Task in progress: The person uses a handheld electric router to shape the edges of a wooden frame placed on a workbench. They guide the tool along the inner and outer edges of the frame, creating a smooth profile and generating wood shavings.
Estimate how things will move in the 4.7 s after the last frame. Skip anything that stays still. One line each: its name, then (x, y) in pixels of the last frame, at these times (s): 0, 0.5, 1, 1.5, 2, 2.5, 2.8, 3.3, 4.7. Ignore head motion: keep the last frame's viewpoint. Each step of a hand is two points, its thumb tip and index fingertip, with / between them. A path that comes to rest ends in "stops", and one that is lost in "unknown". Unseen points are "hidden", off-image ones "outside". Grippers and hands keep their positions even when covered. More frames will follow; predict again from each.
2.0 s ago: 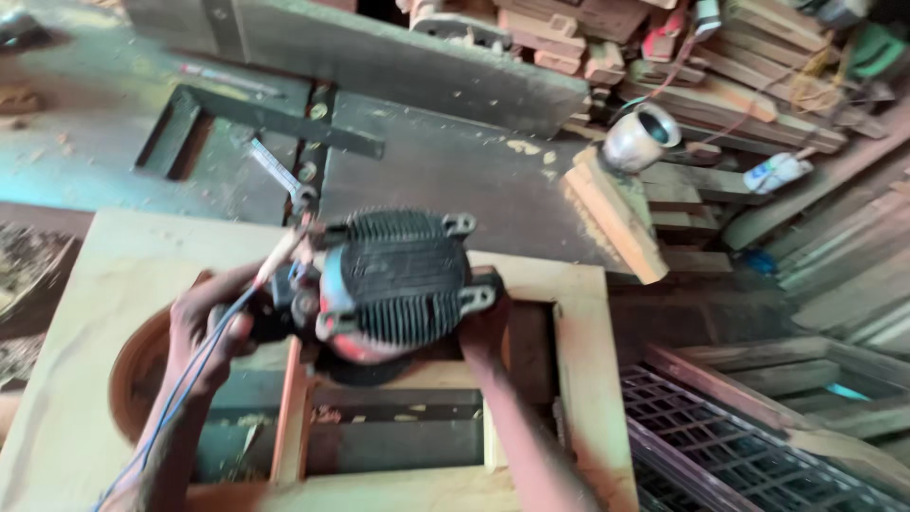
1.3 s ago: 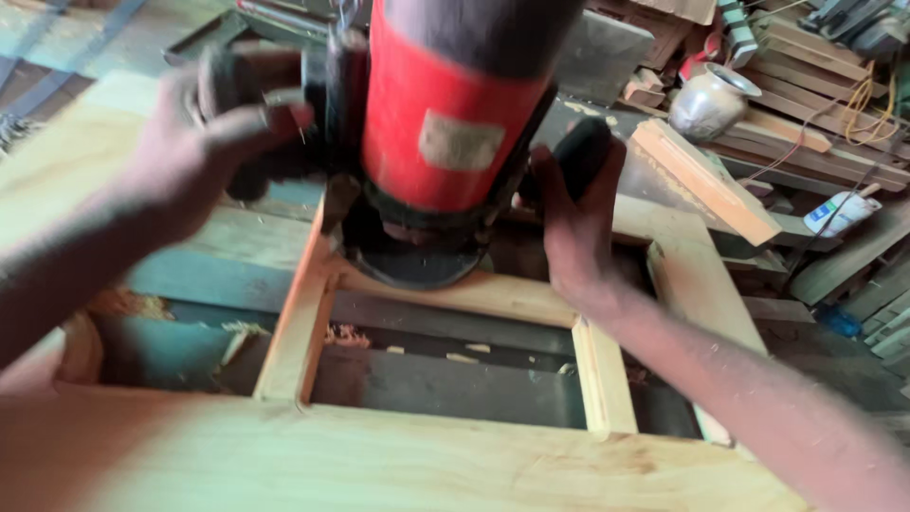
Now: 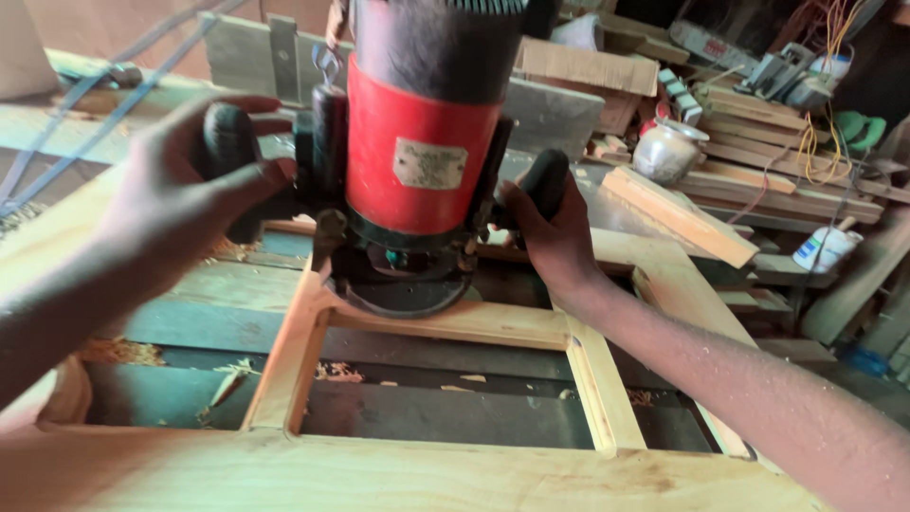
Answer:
red and black electric router: (424, 149) (423, 155) (423, 165) (427, 177) (416, 190) (427, 191) (434, 193) (392, 190) (383, 194)
left hand: (286, 167)/(275, 108) (291, 170)/(304, 132) (289, 181)/(289, 146) (282, 172)/(297, 150) (279, 205)/(298, 173) (273, 229)/(274, 152) (283, 240)/(284, 152) (229, 243)/(269, 176) (212, 223)/(250, 165)
right hand: (509, 187)/(522, 187) (510, 192)/(521, 193) (505, 196)/(516, 193) (508, 203)/(518, 198) (503, 209)/(509, 197) (504, 208)/(506, 197) (505, 210)/(506, 199) (499, 222)/(494, 215) (501, 238)/(497, 222)

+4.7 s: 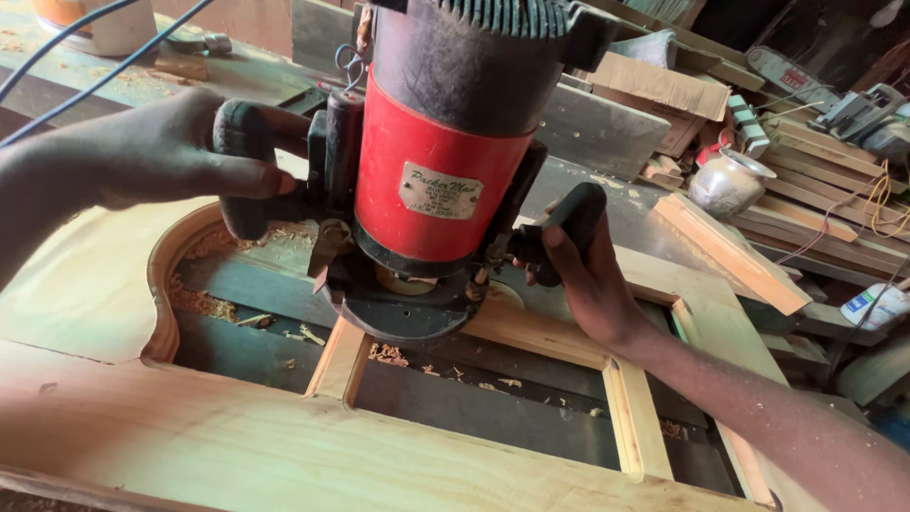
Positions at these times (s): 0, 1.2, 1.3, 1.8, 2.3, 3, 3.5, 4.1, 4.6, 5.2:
red and black electric router: (438, 174) (443, 193) (446, 191) (461, 190) (462, 188) (461, 183) (459, 175) (456, 169) (448, 170) (430, 180)
left hand: (274, 184)/(315, 131) (278, 211)/(348, 148) (280, 214)/(350, 148) (303, 189)/(332, 146) (308, 202)/(340, 156) (307, 196)/(338, 149) (437, 148)/(382, 142) (318, 189)/(324, 118) (297, 197)/(330, 143) (340, 189)/(368, 150)
right hand: (553, 233)/(551, 215) (558, 235)/(554, 212) (555, 236)/(552, 214) (563, 230)/(563, 217) (564, 232)/(565, 219) (555, 230)/(555, 216) (563, 217)/(566, 206) (560, 218)/(562, 206) (590, 276)/(585, 163) (720, 205)/(730, 176)

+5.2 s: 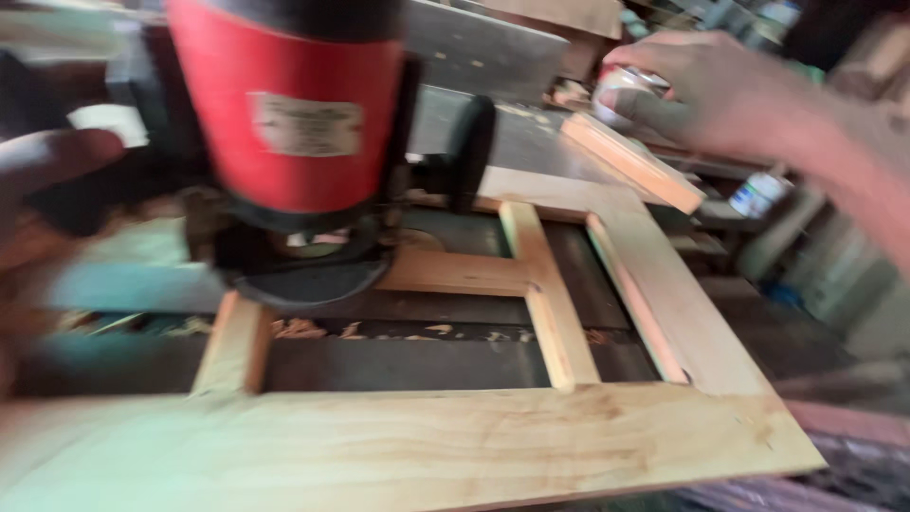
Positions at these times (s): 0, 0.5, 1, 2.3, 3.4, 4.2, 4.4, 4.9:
red and black electric router: (296, 111) (298, 112) (328, 115) (325, 120) (338, 127) (326, 121) (323, 112) (313, 105)
left hand: (169, 131)/(206, 80) (89, 129)/(154, 69) (110, 141)/(176, 119) (109, 166)/(184, 124) (139, 230)/(164, 124) (131, 217)/(158, 110) (136, 211)/(142, 104) (122, 205)/(91, 114)
right hand: (611, 110)/(619, 81) (448, 171)/(465, 110) (447, 156)/(454, 142) (445, 164)/(444, 142) (445, 172)/(445, 144) (434, 175)/(440, 141) (432, 172)/(439, 139) (421, 161)/(429, 129)

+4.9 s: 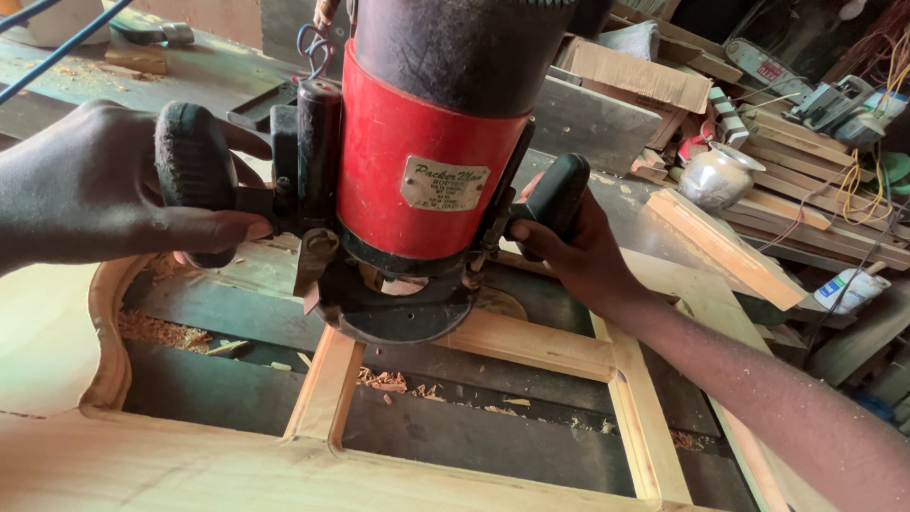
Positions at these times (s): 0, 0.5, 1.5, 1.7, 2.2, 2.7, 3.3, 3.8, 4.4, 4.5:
red and black electric router: (431, 168) (428, 156) (436, 147) (438, 145) (432, 133) (433, 128) (436, 124) (432, 123) (408, 121) (403, 117)
left hand: (260, 237)/(252, 158) (254, 229)/(216, 204) (267, 210)/(232, 185) (268, 209)/(233, 181) (263, 194)/(230, 161) (268, 185)/(234, 161) (275, 182)/(236, 165) (271, 175)/(247, 157) (261, 149)/(240, 136) (258, 140)/(240, 128)
right hand: (518, 228)/(529, 198) (513, 219)/(526, 189) (515, 214)/(528, 188) (518, 214)/(532, 187) (514, 202)/(526, 178) (513, 197)/(529, 177) (513, 197)/(528, 174) (509, 197)/(523, 173) (486, 223)/(514, 197) (483, 230)/(508, 206)

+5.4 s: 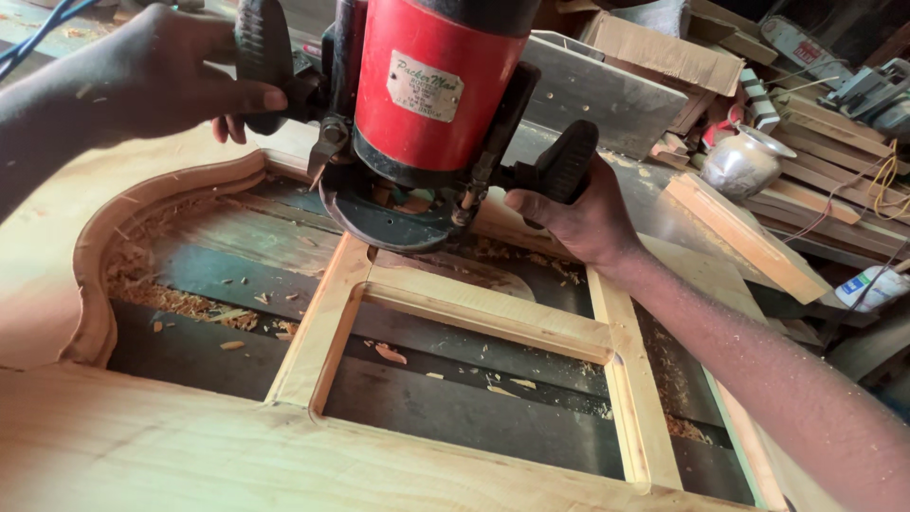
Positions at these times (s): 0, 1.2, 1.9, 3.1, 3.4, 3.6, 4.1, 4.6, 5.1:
red and black electric router: (431, 85) (438, 84) (461, 83) outside outside outside (468, 18) (451, 1) (460, 7)
left hand: (276, 100)/(274, 91) (297, 83)/(294, 75) (281, 34)/(284, 26) outside outside outside outside outside outside
right hand: (509, 203)/(541, 189) (525, 207)/(547, 196) (542, 203)/(570, 184) (515, 87)/(539, 104) (528, 95)/(556, 108) (530, 108)/(554, 127) (543, 168)/(573, 197) (536, 121)/(581, 134) (544, 125)/(582, 141)

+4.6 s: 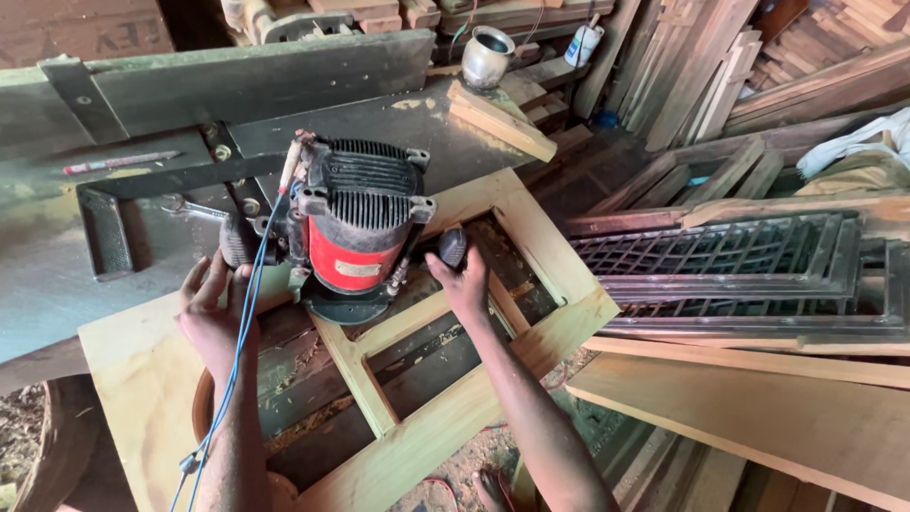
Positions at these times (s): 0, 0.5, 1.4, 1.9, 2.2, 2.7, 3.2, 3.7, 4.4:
red and black electric router: (357, 232) (361, 230) (364, 224) (366, 226) (367, 222) (368, 223) (365, 221) (371, 216) (379, 208)
left hand: (246, 270)/(220, 252) (248, 270)/(220, 250) (250, 266)/(217, 247) (252, 266)/(220, 245) (252, 266)/(220, 244) (252, 265)/(222, 245) (244, 267)/(214, 251) (233, 262)/(217, 253) (255, 292)/(219, 241)
right hand: (430, 258)/(446, 245) (432, 254)/(448, 246) (429, 250)/(447, 236) (429, 250)/(448, 231) (428, 248)/(447, 232) (427, 249)/(447, 230) (426, 245)/(445, 229) (425, 248)/(447, 226) (435, 240)/(455, 219)

